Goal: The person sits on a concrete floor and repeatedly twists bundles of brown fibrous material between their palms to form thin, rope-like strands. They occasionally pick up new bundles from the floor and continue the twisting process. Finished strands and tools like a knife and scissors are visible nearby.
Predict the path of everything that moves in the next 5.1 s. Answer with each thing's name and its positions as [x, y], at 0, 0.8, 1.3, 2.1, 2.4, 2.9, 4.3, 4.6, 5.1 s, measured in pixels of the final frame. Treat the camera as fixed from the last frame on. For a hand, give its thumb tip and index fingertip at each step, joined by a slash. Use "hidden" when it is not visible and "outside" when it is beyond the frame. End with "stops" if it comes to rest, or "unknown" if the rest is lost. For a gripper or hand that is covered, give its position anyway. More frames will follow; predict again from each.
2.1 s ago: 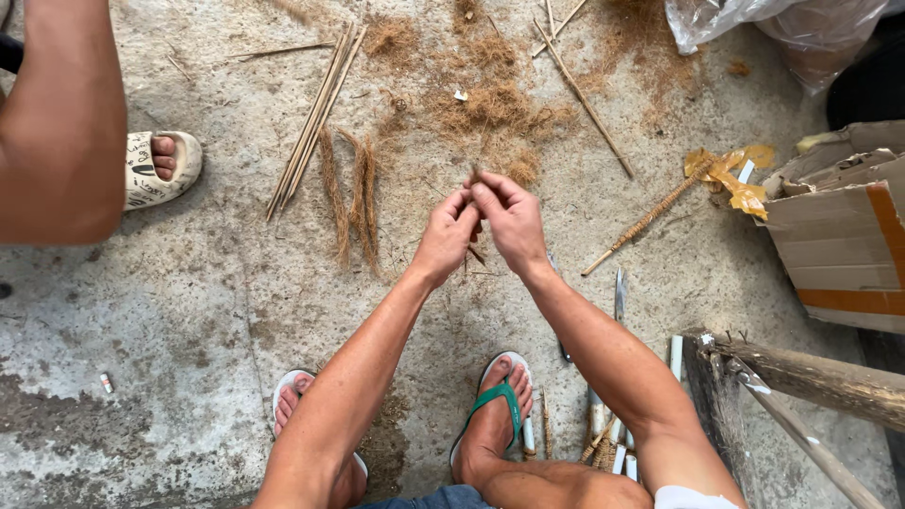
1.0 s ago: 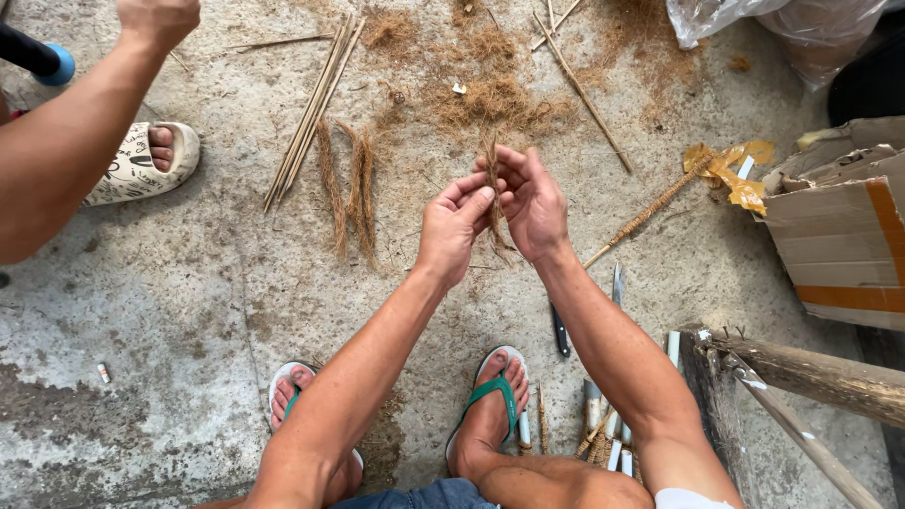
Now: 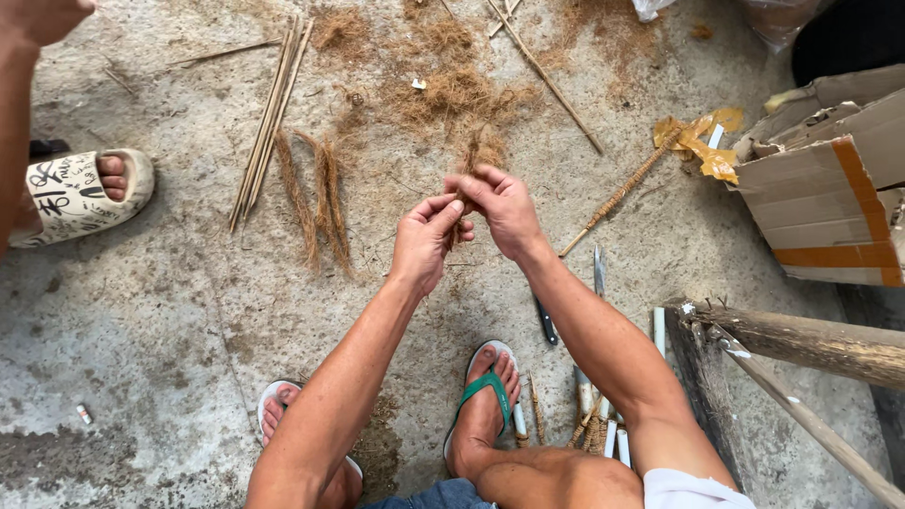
thin dark twisted fiber strand: [458, 219] [571, 130] stops
fluffy clump of brown fiber: [457, 92] [457, 92] [457, 92] [450, 89] [458, 94] [498, 113] [519, 131] [579, 91] [546, 111]
left hand: [456, 203]/[461, 196] [460, 250]/[449, 225] [462, 245]/[452, 225] [463, 246]/[454, 224] [463, 247]/[455, 223] [455, 231]/[446, 210] [420, 203]/[420, 194] [436, 229]/[436, 223] [542, 258]/[546, 252]
right hand: [470, 175]/[461, 164] [488, 171]/[502, 134] [522, 111]/[517, 97] [447, 99]/[452, 64] [453, 94]/[453, 90] [508, 96]/[498, 72] [524, 119]/[521, 91] [594, 77]/[595, 49] [557, 97]/[554, 64]

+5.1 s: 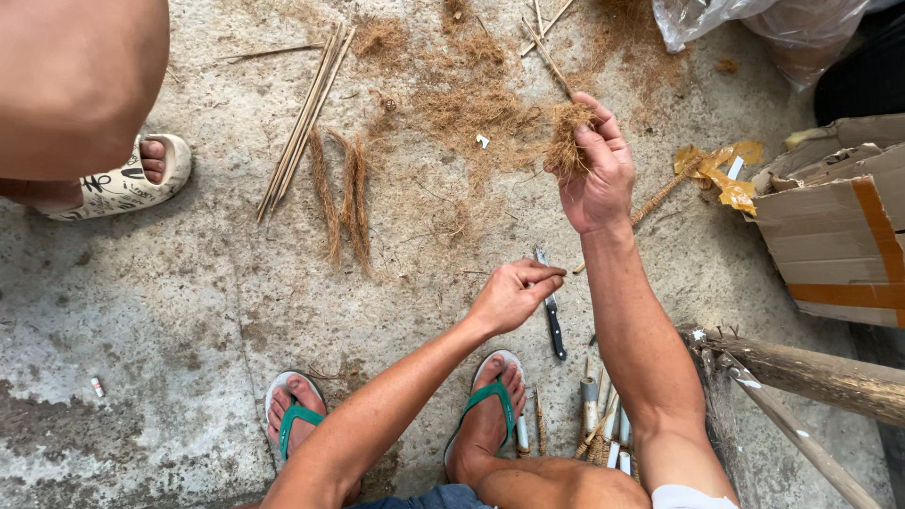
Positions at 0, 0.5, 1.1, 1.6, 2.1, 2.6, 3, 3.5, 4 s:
fluffy clump of brown fiber: [568, 139] [535, 163] [581, 126] [502, 169] [484, 176] [505, 174] [480, 185] hidden hidden
left hand: [554, 281]/[558, 275] [516, 225]/[498, 191] [538, 315]/[550, 307] [442, 173]/[453, 160] [459, 175]/[464, 165] [451, 174]/[457, 165] [476, 194]/[482, 187] [397, 163]/[404, 132] [472, 190]/[482, 158]
right hand: [582, 126]/[581, 94] [545, 150]/[539, 125] [593, 115]/[597, 90] [509, 168]/[503, 136] [480, 196]/[484, 155] [497, 170]/[495, 147] [467, 185]/[462, 153] [429, 226]/[419, 177] [521, 150]/[510, 104]

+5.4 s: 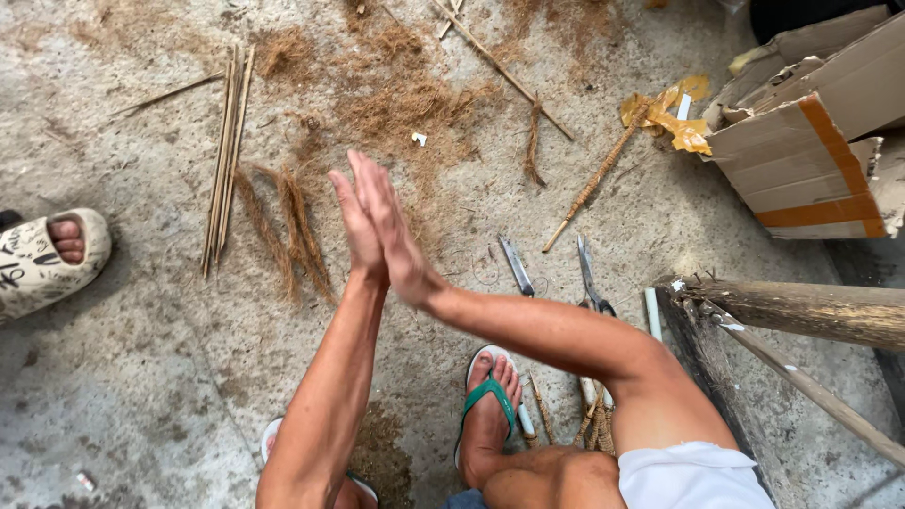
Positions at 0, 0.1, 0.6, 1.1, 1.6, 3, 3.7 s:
pale yellow scrap strip: [749, 58] [749, 58] [749, 58] [749, 58] [749, 58] [796, 45] [770, 27]
left hand: [330, 172]/[348, 142] [364, 190]/[391, 149] [372, 194]/[401, 152] [424, 177]/[424, 158] [350, 170]/[344, 131] [579, 203]/[545, 164] [576, 213]/[536, 173]
right hand: [388, 226]/[378, 162] [410, 154]/[410, 101] [415, 138]/[417, 87] [455, 117]/[424, 110] [392, 209]/[371, 177] [732, 89]/[740, 77] [777, 49]/[777, 46]

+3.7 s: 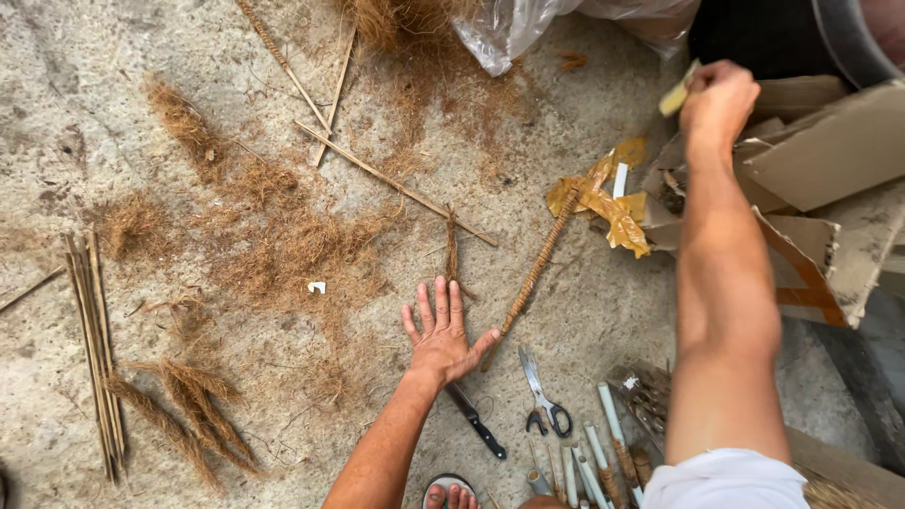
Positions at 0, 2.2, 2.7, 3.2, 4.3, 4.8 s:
left hand: [498, 334]/[451, 283] [350, 319]/[333, 308] [375, 407]/[453, 337] [416, 450]/[410, 373] [255, 390]/[242, 384] [183, 440]/[154, 441]

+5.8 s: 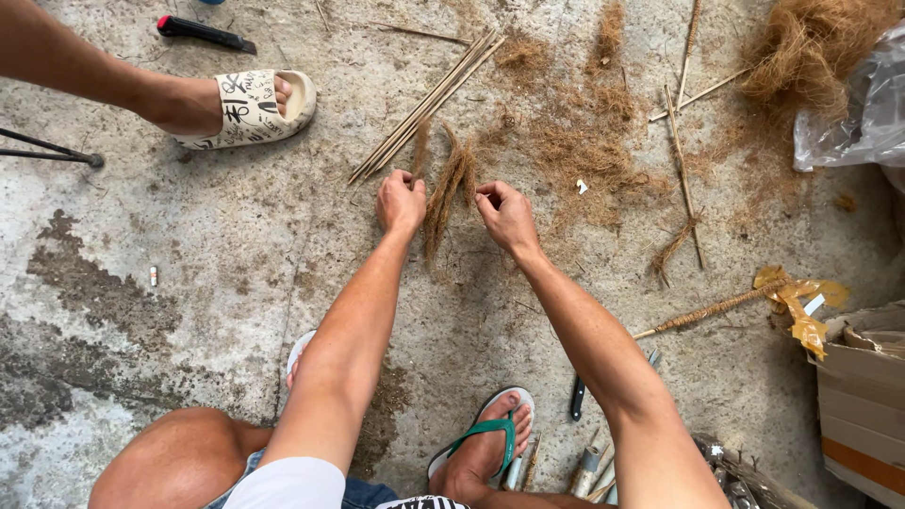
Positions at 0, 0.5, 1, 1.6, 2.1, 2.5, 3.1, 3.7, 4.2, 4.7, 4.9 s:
long brown fiber bundle: [413, 177] [471, 182] [516, 211] [547, 192] [513, 207] [532, 211] [557, 216] [567, 222] [576, 228] [516, 193] [531, 192]
left hand: [421, 182]/[411, 180] [462, 191]/[471, 195] [506, 227]/[514, 226] [512, 190]/[526, 177] [499, 160]/[536, 147] [561, 224]/[564, 167] [570, 219]/[581, 204] [539, 180]/[542, 124] [591, 220]/[604, 203] [502, 144]/[510, 102] [526, 178]/[539, 135]
right hand: [480, 197]/[479, 195] [484, 203]/[471, 168] [520, 236]/[522, 205] [556, 212]/[550, 198] [535, 237]/[525, 212] [613, 217]/[593, 165] [663, 195]/[625, 145] [569, 229]/[563, 174] [692, 181]/[661, 128] [527, 221]/[521, 191] [570, 222]/[563, 169]

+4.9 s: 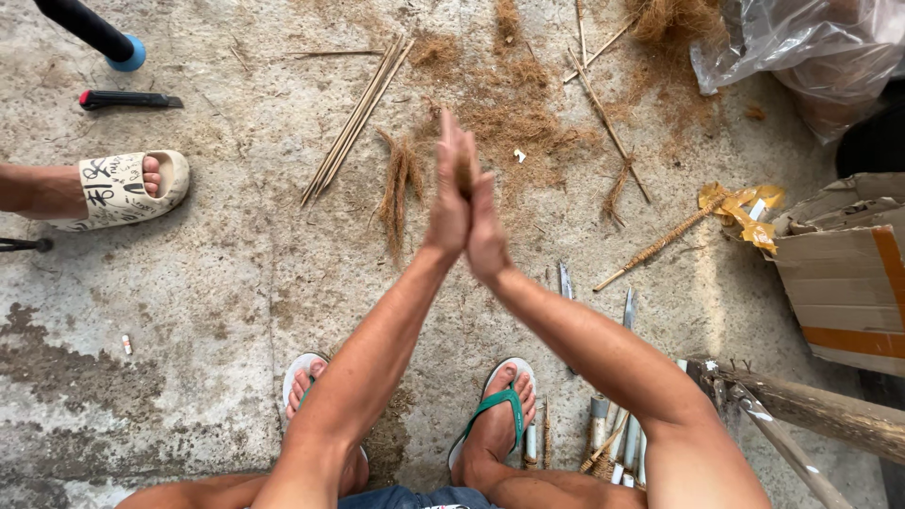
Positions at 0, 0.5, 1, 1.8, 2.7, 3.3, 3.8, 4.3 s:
long brown fiber bundle: [464, 173] [496, 151] [443, 158] [484, 152] [563, 151] [490, 208] [440, 248] [339, 248]
left hand: [438, 146]/[445, 109] [497, 165]/[502, 150] [417, 137]/[415, 109] [490, 195]/[493, 182] [549, 174]/[553, 160] [485, 114]/[469, 69] [448, 190]/[456, 186] [340, 195]/[316, 188]
right hand: [491, 177]/[476, 134] [545, 127]/[518, 104] [457, 197]/[445, 178] [526, 151]/[507, 133] [610, 131]/[572, 100] [532, 169]/[493, 116] [470, 146]/[441, 143] [431, 214]/[424, 219]

